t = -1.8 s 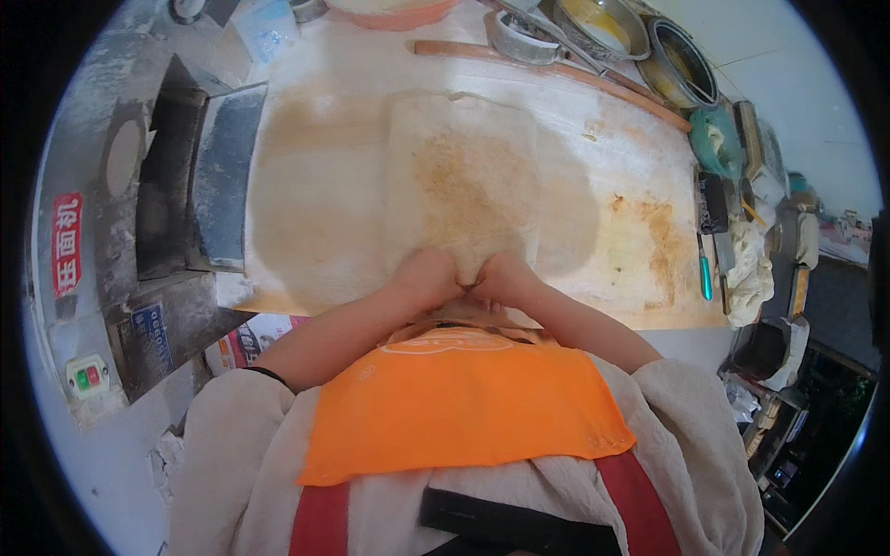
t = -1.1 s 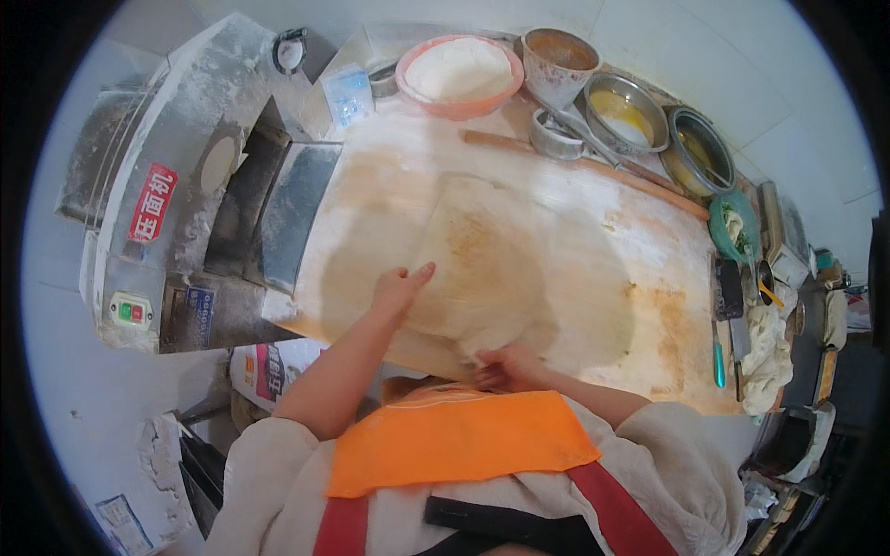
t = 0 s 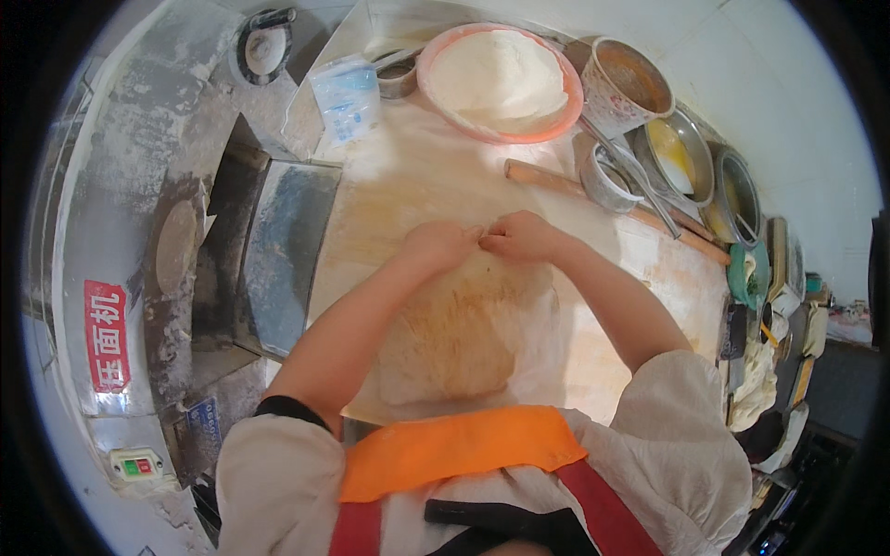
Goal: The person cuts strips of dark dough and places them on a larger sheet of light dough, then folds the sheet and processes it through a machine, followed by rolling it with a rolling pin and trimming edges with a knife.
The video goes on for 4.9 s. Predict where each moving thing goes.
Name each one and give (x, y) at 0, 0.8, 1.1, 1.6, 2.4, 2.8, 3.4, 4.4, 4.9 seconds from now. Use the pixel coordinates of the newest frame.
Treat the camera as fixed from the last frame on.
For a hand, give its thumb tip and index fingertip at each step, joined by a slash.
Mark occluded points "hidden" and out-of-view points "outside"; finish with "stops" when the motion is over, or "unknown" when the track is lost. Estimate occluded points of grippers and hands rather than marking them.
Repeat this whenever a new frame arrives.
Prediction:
left hand: (474, 234)/(455, 247) (430, 249)/(417, 257) (426, 252)/(410, 259) (416, 317)/(398, 272) (419, 323)/(400, 280) (414, 307)/(401, 271) (449, 244)/(429, 254) (356, 322)/(350, 317) (381, 301)/(375, 310)
right hand: (480, 244)/(496, 250) (438, 246)/(459, 256) (437, 251)/(451, 253) (489, 292)/(514, 249) (472, 114)/(469, 106) (527, 245)/(521, 233) (445, 261)/(458, 259) (546, 337)/(552, 336) (532, 301)/(530, 306)

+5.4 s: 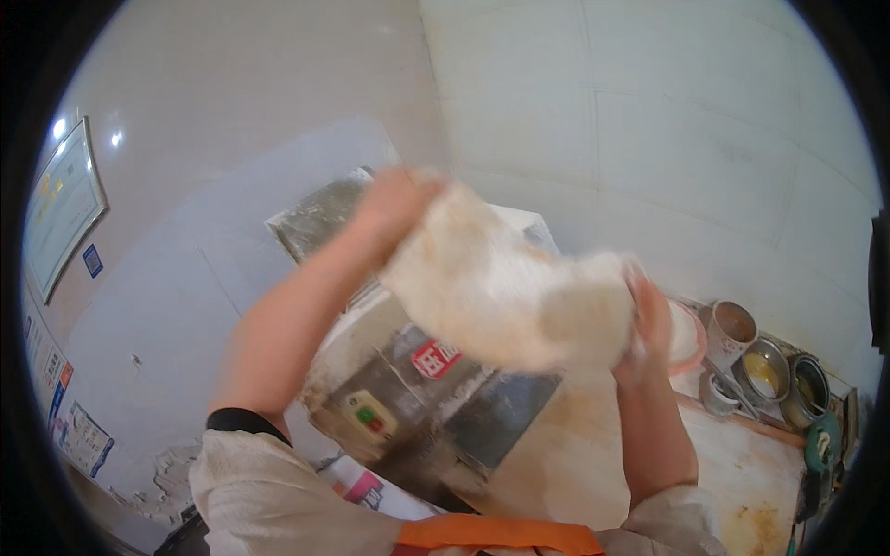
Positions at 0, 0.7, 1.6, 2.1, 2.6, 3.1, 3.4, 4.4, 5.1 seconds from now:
light dough sheet: (508, 289) (365, 246) (366, 245) (361, 242) (357, 238) (361, 239) (364, 240) (361, 242) (372, 232)
left hand: (452, 184)/(437, 203) (373, 280)/(370, 237) (347, 247)/(337, 216) stops
right hand: (628, 274)/(609, 267) (544, 284)/(541, 278) (580, 312)/(580, 310) (420, 409)/(412, 372) (373, 454)/(361, 426) (390, 435)/(375, 413) (583, 304)/(586, 297) (390, 443)/(371, 421) (389, 452)/(373, 429)

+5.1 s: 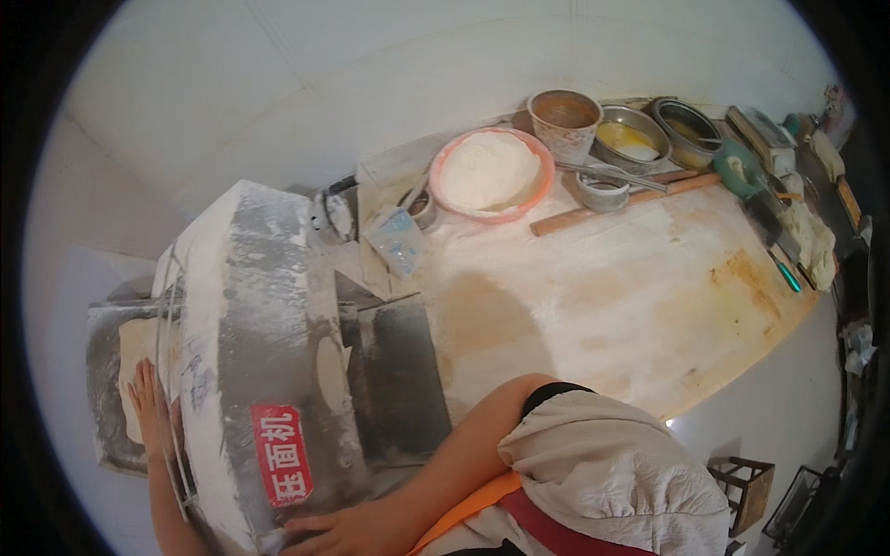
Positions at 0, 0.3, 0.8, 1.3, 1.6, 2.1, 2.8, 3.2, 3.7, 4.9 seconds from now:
light dough sheet: (146, 368) (146, 363) (347, 387) (387, 380) (418, 370) (480, 383) (454, 390) (530, 385) (483, 356) (530, 356)
left hand: (166, 400)/(151, 363) (185, 390)/(173, 360) (186, 404)/(175, 372) (115, 426)/(88, 393) (415, 463)/(382, 424) (582, 398)/(569, 395) (513, 416)/(470, 403) (594, 446)/(581, 424) (451, 418)/(466, 426) outside
right hand: outside (324, 456)/(307, 437) (345, 406)/(353, 387) (415, 375)/(426, 361) (466, 364)/(475, 348) (579, 344)/(575, 333) (483, 327)/(488, 288) (599, 312)/(596, 286) (508, 285)/(522, 276) (442, 283)/(434, 271)

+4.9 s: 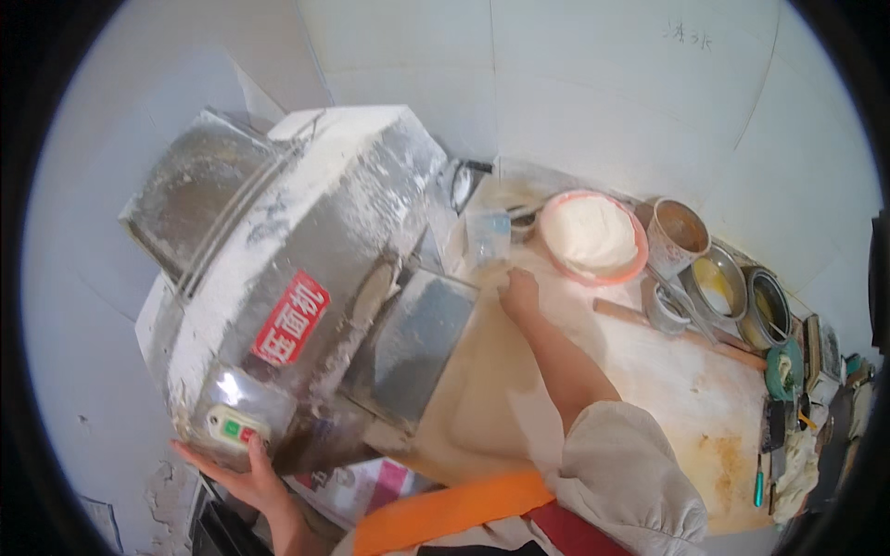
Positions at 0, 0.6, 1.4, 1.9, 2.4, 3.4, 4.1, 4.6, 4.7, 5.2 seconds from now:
light dough sheet: (526, 403) (526, 403) (526, 403) (526, 403) (535, 381) (526, 384) (172, 174) (226, 188) (219, 191) (226, 184)
left hand: (250, 435)/(187, 434) (239, 426)/(183, 441) (229, 424)/(184, 427) (417, 423)/(397, 382) (512, 422)/(501, 378) (487, 358)/(462, 352) (175, 141)/(158, 113) (221, 218)/(213, 171) (202, 217)/(182, 171) (211, 235)/(197, 178)
right hand: (494, 285)/(495, 272) (475, 203)/(475, 192) (569, 257)/(568, 253) (551, 335)/(546, 324) (573, 250)/(576, 247) (565, 410)/(563, 401) (213, 206)/(221, 179) (272, 448)/(244, 424) (268, 450)/(241, 429) (264, 452)/(239, 430)

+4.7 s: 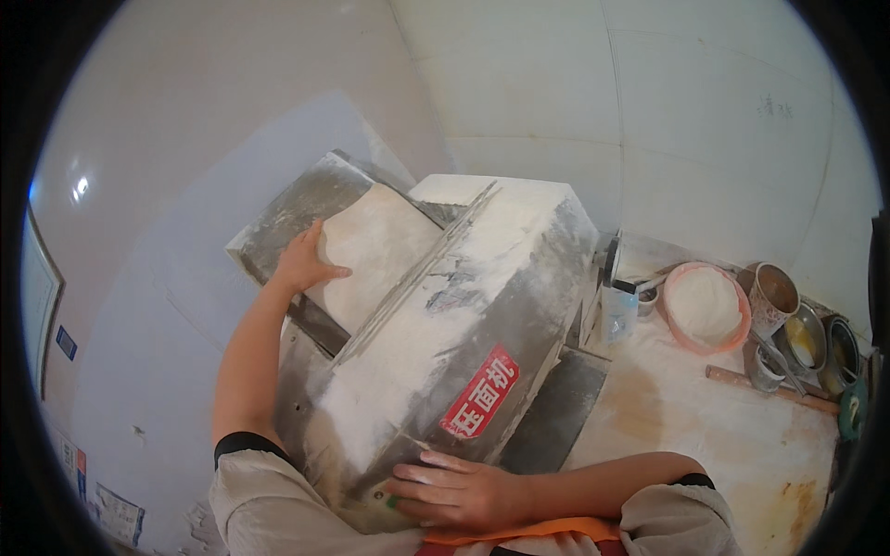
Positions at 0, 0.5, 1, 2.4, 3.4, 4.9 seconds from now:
light dough sheet: (373, 253) (375, 249) (383, 228) (554, 415) (712, 489) (745, 491)
long wooden rolling pin: (772, 389) (772, 389) (772, 389) (772, 389) (772, 389) (722, 520)
left hand: (344, 275)/(320, 222) (355, 296)/(337, 234) (356, 281)/(362, 240) (527, 486)/(508, 468) (576, 548)/(573, 534) (672, 522)/(673, 490)
right hand: (432, 524)/(403, 504) (427, 526)/(400, 504) (543, 377)/(550, 360) (605, 442)/(613, 430) (807, 498)/(813, 485) (760, 522)/(775, 498)

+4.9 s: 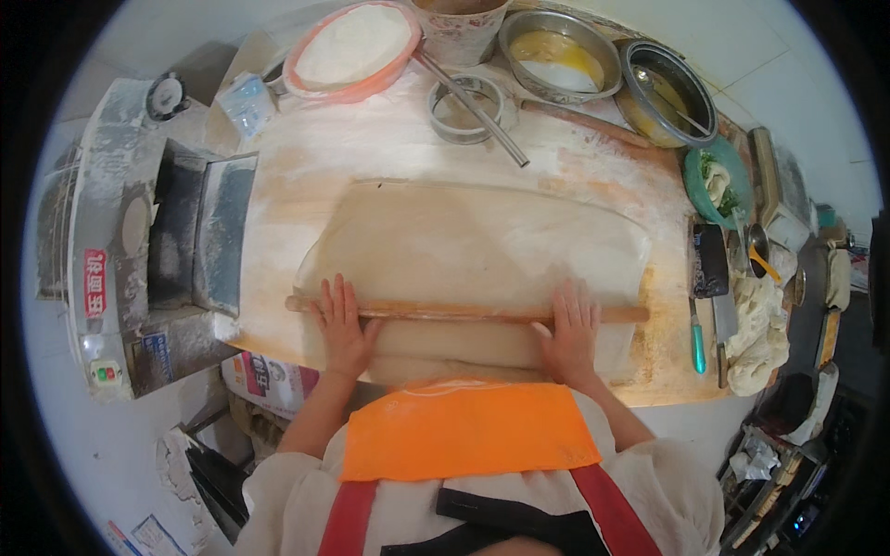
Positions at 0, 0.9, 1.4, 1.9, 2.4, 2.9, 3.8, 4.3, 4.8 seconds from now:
long wooden rolling pin: (467, 311) (460, 314) (461, 347) (444, 325) (450, 312) (465, 247) (458, 266) (430, 340) (454, 339)
short wooden rolling pin: (587, 122) (587, 122) (587, 122) (587, 122) (587, 122) (587, 122) (602, 158) (647, 270) (670, 311)
left hand: (377, 317)/(347, 279) (354, 264)/(341, 228) (353, 302)/(342, 264) (328, 287)/(312, 252) (328, 262)/(316, 229) (351, 196)/(336, 159) (438, 275)/(446, 255) (382, 345)/(390, 328) (401, 343)/(396, 304)
right hand: (539, 323)/(553, 288) (580, 296)/(602, 264) (587, 327)/(611, 296) (575, 319)/(598, 291) (574, 302)/(597, 274) (573, 228)/(599, 199) (601, 177)/(605, 165) (638, 292)/(646, 282) (586, 342)/(603, 320)

